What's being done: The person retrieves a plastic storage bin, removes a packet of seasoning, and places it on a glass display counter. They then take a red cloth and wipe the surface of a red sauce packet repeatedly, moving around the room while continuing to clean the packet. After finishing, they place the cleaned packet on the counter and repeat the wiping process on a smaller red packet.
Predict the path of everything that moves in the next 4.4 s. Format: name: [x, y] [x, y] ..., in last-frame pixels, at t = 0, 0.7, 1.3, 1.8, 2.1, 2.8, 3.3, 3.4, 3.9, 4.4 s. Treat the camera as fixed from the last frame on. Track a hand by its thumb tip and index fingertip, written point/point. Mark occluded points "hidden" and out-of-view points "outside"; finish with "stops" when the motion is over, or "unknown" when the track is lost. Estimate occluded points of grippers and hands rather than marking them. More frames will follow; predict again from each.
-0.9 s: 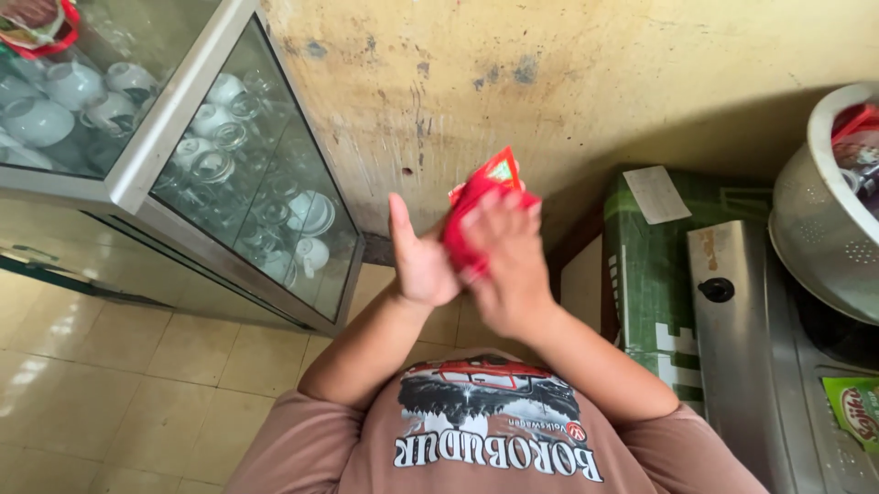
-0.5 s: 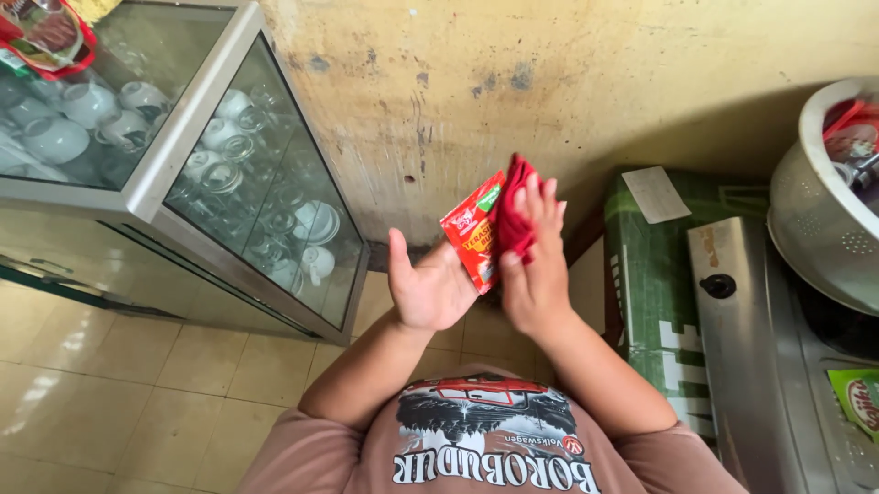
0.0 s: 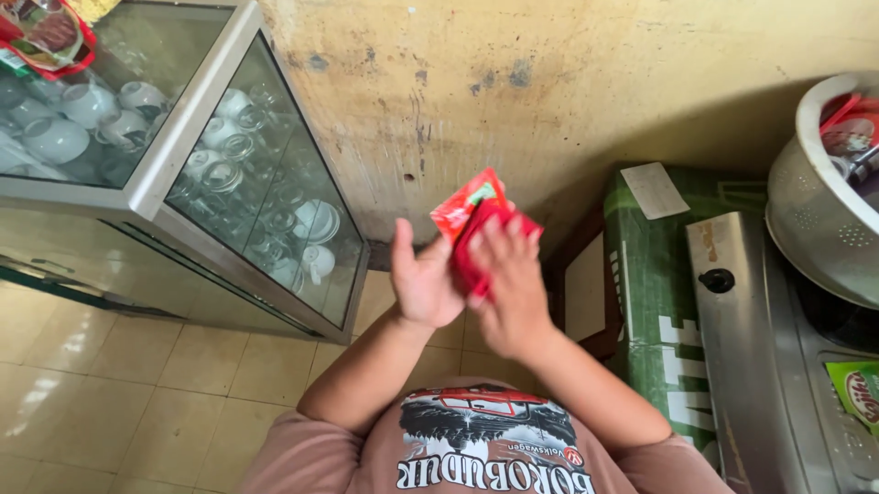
small red seasoning packet: [471, 215] [491, 205] [495, 216] [498, 224] [521, 193] [534, 243] [530, 173] [522, 186] [517, 205] [497, 228]
folded red cloth: [488, 242] [478, 252] [520, 225] [527, 229] [512, 236] [570, 180] [520, 222] [549, 194] [563, 213] [549, 222]
left hand: [392, 217]/[493, 198] [397, 200]/[497, 197] [445, 230]/[514, 213] [453, 234]/[519, 223] [449, 214]/[540, 194] [487, 219]/[566, 194] [447, 194]/[544, 165] [459, 212]/[526, 192] [531, 232]/[534, 179] [510, 226]/[475, 157]
right hand: [467, 306]/[470, 238] [443, 348]/[453, 256] [485, 317]/[522, 209] [492, 321]/[523, 221] [476, 330]/[499, 233] [526, 280]/[580, 156] [465, 338]/[496, 225] [501, 299]/[557, 188] [513, 267]/[577, 173] [536, 242]/[539, 225]

